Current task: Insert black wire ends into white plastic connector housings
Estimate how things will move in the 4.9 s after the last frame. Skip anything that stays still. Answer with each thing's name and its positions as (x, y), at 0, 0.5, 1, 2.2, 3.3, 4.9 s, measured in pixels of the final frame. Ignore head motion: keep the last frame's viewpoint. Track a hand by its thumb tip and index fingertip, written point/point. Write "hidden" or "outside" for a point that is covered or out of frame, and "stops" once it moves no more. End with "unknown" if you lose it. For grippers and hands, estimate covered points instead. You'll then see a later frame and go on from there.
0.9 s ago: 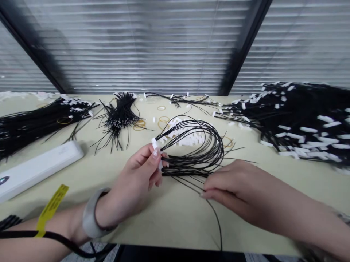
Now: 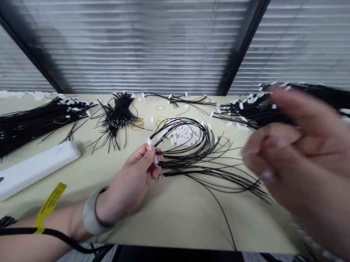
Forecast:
black wire harness with white connectors: (192, 149) (188, 156) (185, 159) (187, 147) (186, 165) (186, 182)
left hand: (157, 148)/(157, 153) (171, 160)/(170, 169) (176, 166)/(173, 177) (167, 154)/(165, 163) (171, 163)/(171, 174) (173, 171)/(167, 185)
right hand: (261, 137)/(270, 104) (200, 168)/(192, 172) (199, 168)/(189, 171) (192, 199)/(180, 206) (195, 164)/(200, 176) (188, 171)/(198, 187)

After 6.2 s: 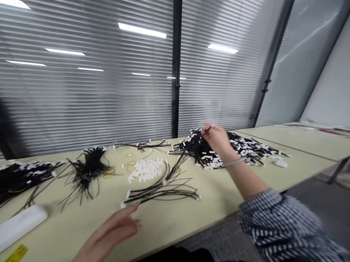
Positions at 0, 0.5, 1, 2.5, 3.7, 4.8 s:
black wire harness with white connectors: (163, 194) (163, 194) (163, 194) (165, 192) (157, 192) (154, 198)
white plastic connector housing: hidden hidden hidden hidden (144, 172) (142, 191)

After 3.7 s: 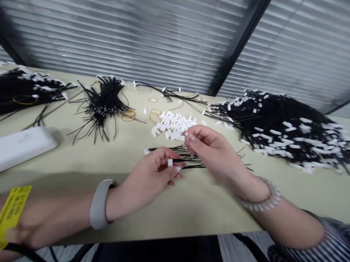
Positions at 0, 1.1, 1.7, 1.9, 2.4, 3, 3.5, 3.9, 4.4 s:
black wire harness with white connectors: (194, 166) (189, 173) (187, 171) (188, 174) (189, 180) (202, 173) (188, 179) (193, 182) (221, 169)
white plastic connector housing: (186, 135) (178, 162) (177, 166) (178, 174) (177, 178) (173, 174) (176, 180) (178, 184) (176, 161)
left hand: (180, 166)/(180, 162) (185, 169)/(182, 171) (182, 172)/(179, 175) (184, 177)/(185, 177) (183, 179)/(187, 180) (180, 176)/(182, 177) (183, 179)/(186, 179) (181, 183)/(187, 186) (189, 170)/(181, 174)
right hand: (187, 137)/(185, 140) (182, 160)/(171, 158) (191, 166)/(195, 172) (193, 164)/(201, 174) (193, 170)/(204, 181) (215, 150)/(212, 160) (196, 175)/(204, 182) (196, 168)/(207, 181) (232, 128)/(227, 129)

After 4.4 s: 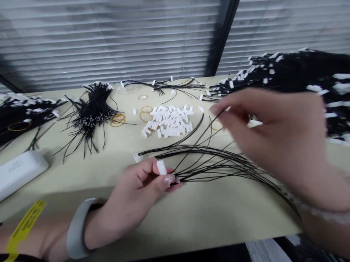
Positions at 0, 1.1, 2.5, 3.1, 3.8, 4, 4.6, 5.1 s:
black wire harness with white connectors: (219, 169) (197, 178) (209, 178) (195, 178) (188, 174) (188, 175) (189, 180) (187, 178)
left hand: (178, 176)/(170, 182) (171, 173)/(174, 176) (177, 175)/(178, 180) (172, 174)/(171, 180) (171, 173)/(170, 178) (168, 175)/(168, 180) (177, 177)/(176, 183) (175, 175)/(176, 180)
right hand: (225, 115)/(218, 117) (188, 148)/(188, 155) (197, 138)/(193, 140) (196, 163)/(204, 174) (199, 165)/(211, 175) (199, 167)/(204, 174) (194, 171)/(210, 180) (193, 171)/(202, 184)

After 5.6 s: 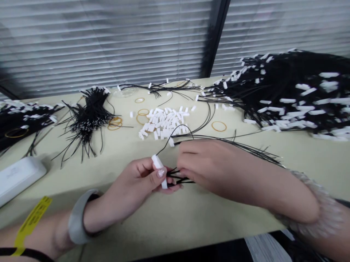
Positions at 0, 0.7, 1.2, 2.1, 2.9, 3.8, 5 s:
black wire harness with white connectors: (185, 178) (195, 171) (211, 147) (190, 181) (192, 184) (205, 172) (190, 169)
white plastic connector housing: (157, 162) (158, 158) (158, 158) (163, 168) (164, 171) (156, 162) (151, 157)
left hand: (167, 171)/(174, 173) (169, 162)/(169, 171) (169, 164)/(169, 172) (175, 178)/(172, 187) (174, 179)/(169, 192) (167, 171)/(168, 174) (163, 163)/(165, 166)
right hand: (189, 167)/(194, 176) (198, 145)/(198, 156) (245, 83)/(267, 31) (180, 156)/(191, 168) (178, 156)/(193, 166) (203, 113)/(206, 120) (197, 155)/(206, 166)

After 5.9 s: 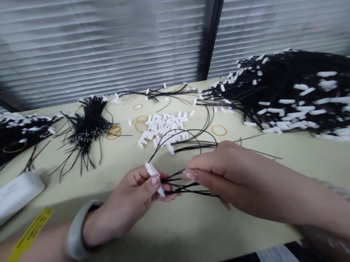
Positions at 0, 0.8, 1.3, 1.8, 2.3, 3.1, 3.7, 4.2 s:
black wire harness with white connectors: (192, 186) (188, 191) (206, 178) (209, 180) (192, 199) (189, 206) (193, 186) (192, 179)
white plastic connector housing: (151, 170) (155, 174) (152, 169) (154, 170) (160, 180) (162, 186) (157, 172) (154, 168)
left hand: (164, 177)/(167, 178) (166, 185)/(169, 186) (167, 174)/(168, 178) (167, 177)/(170, 184) (175, 190)/(174, 201) (178, 193)/(178, 211) (170, 179)/(170, 188) (168, 173)/(169, 180)
right hand: (194, 174)/(215, 189) (187, 179)/(202, 190) (216, 135)/(217, 143) (221, 131)/(191, 128) (182, 166)/(183, 175) (178, 174)/(183, 185) (185, 185)/(199, 188) (210, 162)/(212, 172)

